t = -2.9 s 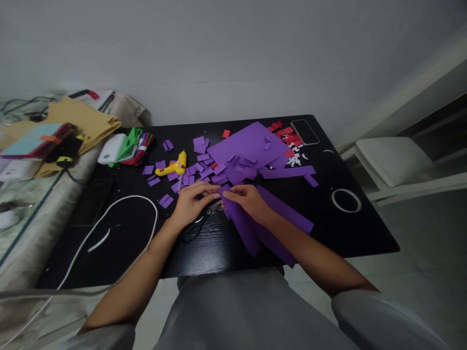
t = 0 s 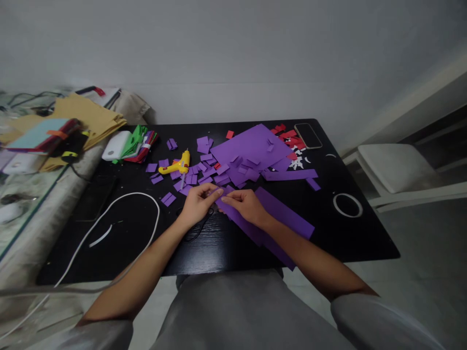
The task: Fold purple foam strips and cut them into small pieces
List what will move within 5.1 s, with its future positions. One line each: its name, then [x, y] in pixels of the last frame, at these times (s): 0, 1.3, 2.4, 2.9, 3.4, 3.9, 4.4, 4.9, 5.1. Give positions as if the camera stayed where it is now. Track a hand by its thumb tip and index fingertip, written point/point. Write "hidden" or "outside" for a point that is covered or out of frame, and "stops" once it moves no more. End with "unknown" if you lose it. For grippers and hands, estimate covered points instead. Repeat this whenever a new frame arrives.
long purple foam strip: [239, 216] [221, 200] [209, 190] [196, 183] [209, 190] [207, 192] [228, 210] [201, 190] [199, 190]
left hand: [225, 191]/[222, 195] [219, 187]/[214, 200] [211, 182]/[210, 191] [207, 180]/[205, 186] [221, 189]/[219, 198] [191, 170]/[190, 174] [216, 185]/[213, 190] [178, 166]/[175, 172] [174, 166]/[172, 171]

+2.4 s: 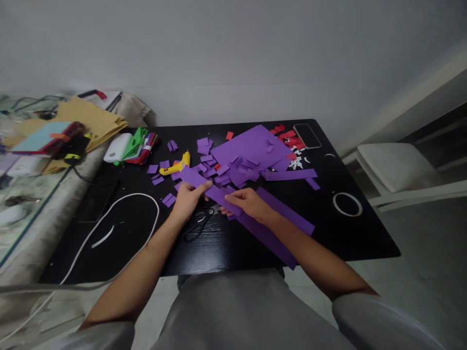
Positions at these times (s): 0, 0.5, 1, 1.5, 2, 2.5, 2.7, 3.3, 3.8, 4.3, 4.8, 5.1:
long purple foam strip: [209, 191] [197, 184] [209, 190] [207, 193] [228, 210] [201, 191] [199, 191] [229, 214] [202, 192] [207, 188] stops
left hand: [212, 183]/[210, 191] [207, 181]/[206, 186] [221, 190]/[219, 198] [191, 171]/[190, 174] [216, 185]/[214, 191] [179, 167]/[175, 173] [175, 167]/[172, 172] [218, 185]/[214, 190] [180, 167]/[176, 172] [190, 168]/[189, 172] [214, 183]/[213, 180] [223, 190]/[220, 188]
right hand: [223, 197]/[221, 204] [223, 196]/[222, 204] [222, 199]/[220, 205] [221, 201]/[220, 207] [224, 200]/[223, 206] [225, 202]/[225, 206] [228, 202]/[229, 207] [225, 199]/[227, 202] [226, 201]/[228, 203] [228, 192]/[231, 187] [227, 192]/[225, 192] [224, 196]/[223, 197]

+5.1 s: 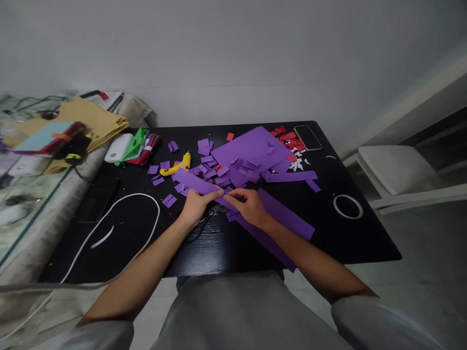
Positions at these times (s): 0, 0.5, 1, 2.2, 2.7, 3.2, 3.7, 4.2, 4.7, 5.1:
long purple foam strip: [206, 189] [208, 189] [226, 212] [222, 211] [220, 211] [220, 214] [221, 213] [226, 211] [218, 210] [220, 207]
left hand: [223, 191]/[221, 189] [187, 168]/[185, 169] [213, 184]/[210, 185] [222, 190]/[222, 195] [222, 191]/[223, 197] [226, 192]/[225, 198] [225, 190]/[224, 195] [230, 201]/[224, 192] [227, 195]/[224, 194] [232, 206]/[228, 195]
right hand: [224, 197]/[223, 198] [225, 197]/[226, 200] [222, 203]/[224, 208] [226, 193]/[230, 194] [226, 193]/[232, 191] [225, 196]/[230, 179] [226, 196]/[232, 178] [227, 194]/[234, 185] [227, 195]/[234, 181] [228, 192]/[237, 178]

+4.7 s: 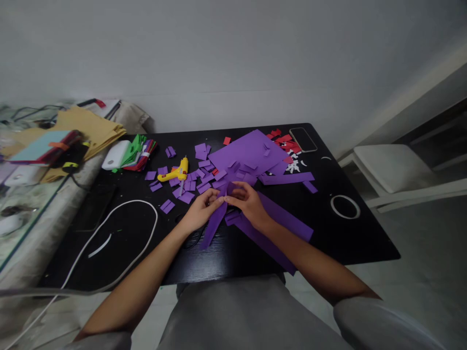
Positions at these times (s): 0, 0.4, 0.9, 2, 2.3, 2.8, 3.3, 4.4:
long purple foam strip: [217, 214] [218, 211] [214, 210] [214, 209] [215, 209] [218, 206] stops
left hand: [225, 199]/[222, 197] [230, 210]/[225, 199] [222, 199]/[222, 197] [228, 208]/[225, 200] [231, 212]/[227, 203] [230, 210]/[227, 207] [225, 210]/[225, 196] [224, 203]/[223, 200]
right hand: [225, 198]/[232, 184] [226, 196]/[234, 182] [223, 207]/[232, 177] [228, 195]/[230, 192] [226, 195]/[232, 189] [230, 188]/[234, 190] stops

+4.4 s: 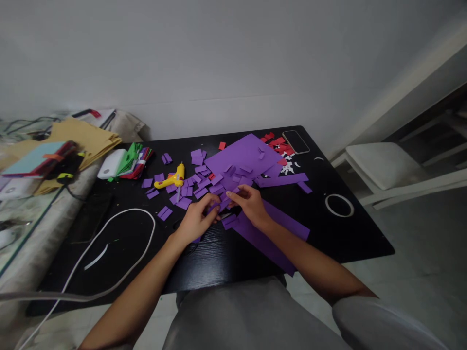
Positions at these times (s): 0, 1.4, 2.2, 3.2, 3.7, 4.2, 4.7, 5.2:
long purple foam strip: [217, 207] [209, 225] [202, 230] [200, 231] [199, 231] [197, 232] stops
right hand: [226, 192]/[233, 194] [223, 198]/[223, 198] [222, 200]/[223, 199] [220, 209]/[220, 203] [220, 209]/[220, 205] stops

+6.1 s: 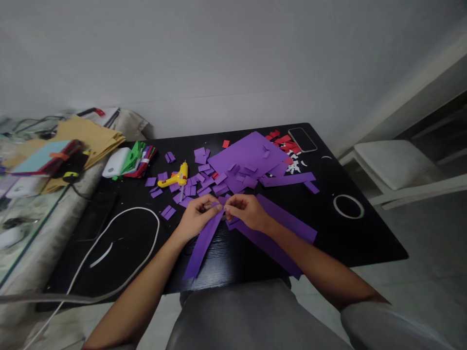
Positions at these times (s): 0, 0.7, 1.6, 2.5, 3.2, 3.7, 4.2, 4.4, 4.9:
long purple foam strip: [205, 237] [206, 239] [211, 226] [215, 218] [223, 199] [214, 185] [234, 239] [235, 239] [238, 237]
left hand: [223, 206]/[219, 211] [227, 208]/[225, 211] [228, 211]/[223, 215] [227, 211]/[224, 218] [216, 210]/[210, 214] [194, 184]/[191, 190] [231, 213]/[222, 215] stops
right hand: [223, 208]/[226, 210] [224, 205]/[228, 210] [226, 200]/[227, 205] [229, 196]/[230, 201] [239, 183]/[241, 188] [239, 191]/[241, 192] [225, 204]/[226, 204] stops

